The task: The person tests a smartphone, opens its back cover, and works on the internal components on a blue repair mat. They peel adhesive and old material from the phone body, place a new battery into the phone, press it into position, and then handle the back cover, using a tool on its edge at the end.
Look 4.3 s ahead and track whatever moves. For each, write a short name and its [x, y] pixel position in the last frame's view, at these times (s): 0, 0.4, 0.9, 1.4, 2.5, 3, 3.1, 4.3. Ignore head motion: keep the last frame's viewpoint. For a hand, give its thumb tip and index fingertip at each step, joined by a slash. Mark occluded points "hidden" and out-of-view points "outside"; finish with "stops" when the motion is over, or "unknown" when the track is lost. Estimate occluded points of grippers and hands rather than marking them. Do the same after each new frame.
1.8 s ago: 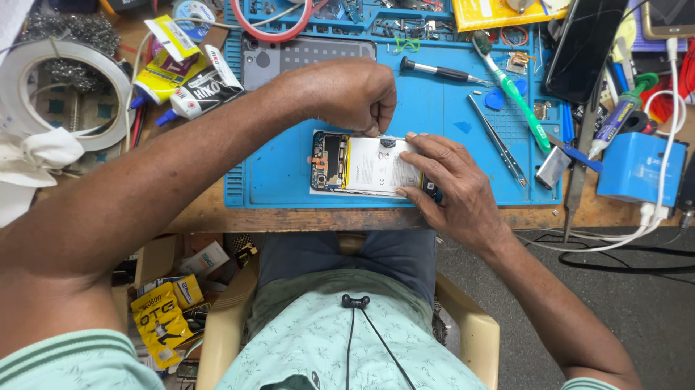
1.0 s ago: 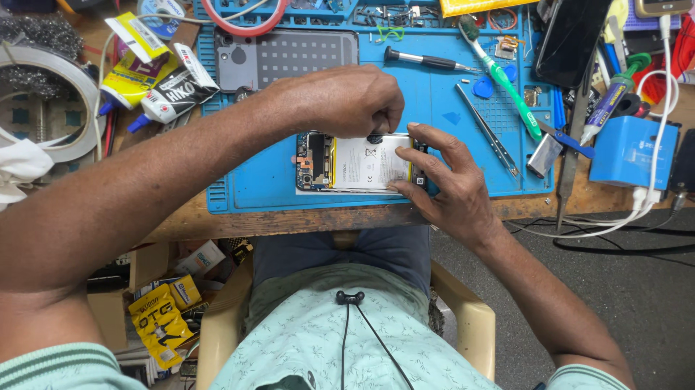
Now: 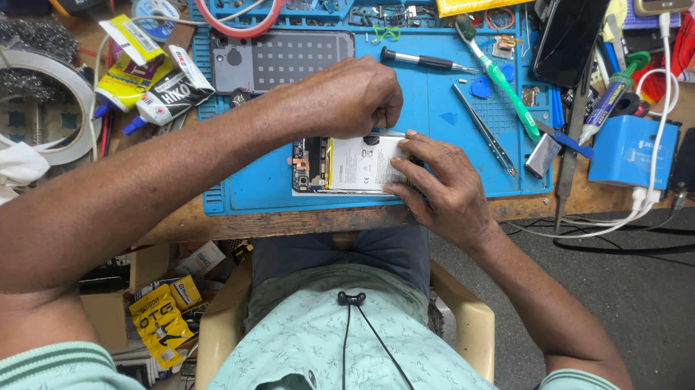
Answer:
left hand: [368, 115]/[385, 118] [369, 115]/[383, 119] [304, 178]/[326, 155] [311, 195]/[334, 161] [308, 202]/[313, 163] [315, 178]/[319, 139] [314, 176]/[320, 140] [311, 182]/[314, 144]
right hand: [388, 190]/[396, 166] [395, 183]/[396, 167] [383, 206]/[387, 163] [393, 207]/[393, 161] [376, 211]/[374, 158] [361, 206]/[357, 152] [360, 206]/[356, 152] [357, 142]/[330, 134]

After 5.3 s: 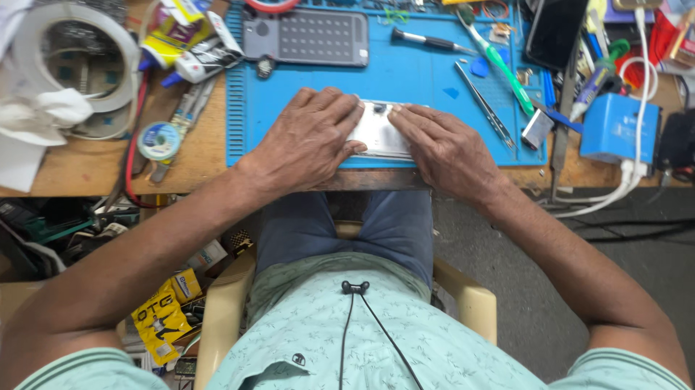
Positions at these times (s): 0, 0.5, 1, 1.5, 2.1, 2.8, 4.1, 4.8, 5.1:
dark grey phone back cover: [305, 37] [305, 37] [305, 37] [305, 37] [305, 37] [302, 36] [435, 39] [428, 52] [428, 52]
black phone midframe with graphite flap: hidden hidden hidden hidden hidden hidden [321, 37] [370, 82] [379, 97]
left hand: [362, 150]/[357, 108] [362, 144]/[357, 110] [358, 143]/[356, 110] [346, 163]/[367, 107] [366, 151]/[374, 104] [269, 75]/[271, 51] [284, 46]/[297, 41] [321, 72]/[328, 42] [329, 90]/[332, 63]
right hand: [409, 140]/[394, 113] [396, 151]/[396, 112] [379, 187]/[375, 152] [406, 176]/[412, 129] [397, 160]/[394, 114] [337, 66]/[332, 38] [466, 35]/[475, 4] [442, 75]/[442, 41] [403, 115]/[409, 104]

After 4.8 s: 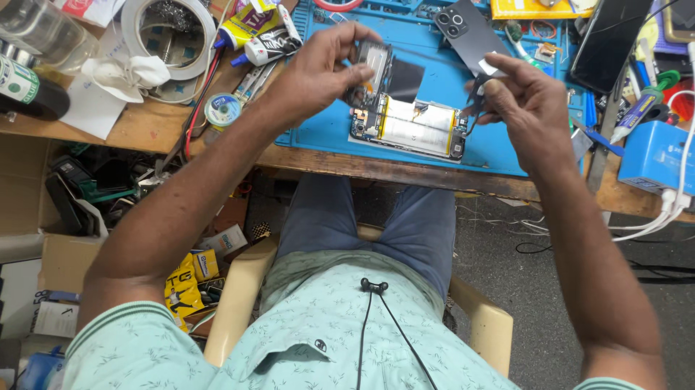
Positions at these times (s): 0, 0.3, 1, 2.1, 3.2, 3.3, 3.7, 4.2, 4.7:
black phone midframe with graphite flap: [415, 85] [421, 99] [382, 67] [386, 58] [404, 115] stops
left hand: [372, 69]/[381, 43] [375, 88]/[381, 65] [336, 63]/[332, 22] [336, 73]/[327, 34] [363, 101]/[362, 73] [363, 103]/[367, 76] [362, 145]/[372, 120] [359, 145]/[370, 126] [359, 145]/[373, 128]
right hand: [486, 84]/[489, 53] [443, 118]/[450, 108] [427, 81]/[425, 65] [454, 111]/[440, 85] [409, 126]/[404, 100] [408, 127]/[403, 102] stops

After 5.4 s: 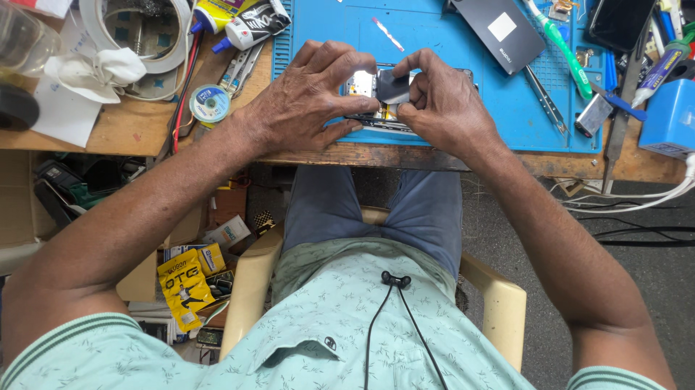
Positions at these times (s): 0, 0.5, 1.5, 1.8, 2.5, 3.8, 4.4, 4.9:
opened smartphone body with white battery: [408, 101] [408, 101] [408, 101] [408, 101] [419, 97] [439, 54] [480, 26] [449, 31]
black phone midframe with graphite flap: [408, 96] [408, 97] [408, 93] [417, 96] [419, 94] [446, 48] [487, 23] [449, 31]
white protective sheet: hidden hidden hidden hidden hidden [405, 99] [386, 95] [364, 92]
left hand: [355, 129]/[369, 110] [357, 131]/[371, 111] [352, 129]/[362, 52] [354, 128]/[367, 54] [348, 138]/[343, 93] [388, 102]/[367, 61] [402, 81]/[362, 2] [417, 18]/outside
right hand: [407, 110]/[405, 76] [408, 110]/[404, 76] [433, 139]/[433, 61] [453, 138]/[453, 61] [466, 136]/[445, 56] [501, 89]/[458, 64] [516, 88]/[498, 39] [444, 108]/[488, 34]

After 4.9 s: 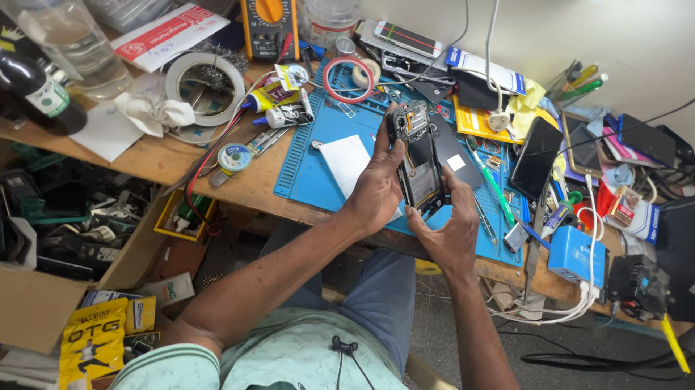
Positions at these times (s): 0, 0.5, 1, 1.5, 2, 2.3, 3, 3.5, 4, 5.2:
opened smartphone body with white battery: [419, 158] [417, 173] [419, 188] [411, 186] [406, 184] [399, 177] [403, 153] [404, 152] [390, 164] [402, 165]
black phone midframe with graphite flap: [419, 158] [417, 173] [419, 188] [410, 186] [405, 184] [399, 177] [403, 153] [404, 152] [393, 164] [415, 169]
left hand: [400, 145]/[393, 108] [392, 154]/[395, 123] [403, 159]/[415, 141] [397, 141]/[414, 155] [391, 132]/[405, 146] [380, 123]/[398, 133] [379, 156]/[394, 155] [378, 149]/[393, 135] [386, 157]/[368, 115] [409, 168]/[383, 102]
right hand: [410, 209]/[445, 167] [407, 221]/[452, 181] [445, 182]/[465, 155] [444, 150]/[446, 147] [442, 144]/[439, 146] [423, 176]/[420, 172] [412, 199]/[411, 195] [420, 194]/[408, 184] [432, 172]/[428, 165] [421, 174]/[419, 132]

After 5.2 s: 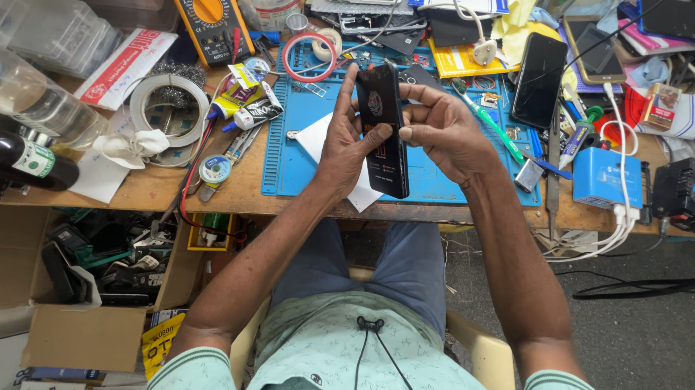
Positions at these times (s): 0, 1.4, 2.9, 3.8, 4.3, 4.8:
opened smartphone body with white battery: [383, 130] [375, 152] [379, 123] [373, 157] [364, 169] [371, 172]
black phone midframe with graphite flap: [399, 130] [375, 144] [379, 105] [372, 147] [364, 170] [371, 172]
left hand: [391, 131]/[351, 68] [360, 148]/[361, 136] [348, 114]/[350, 98] [356, 154]/[351, 137] [345, 181]/[346, 169] [343, 195]/[347, 179]
right hand: [402, 134]/[393, 89] [393, 155]/[392, 137] [398, 124]/[406, 94] [385, 159]/[384, 142] [402, 180]/[398, 170] [403, 189]/[397, 180]

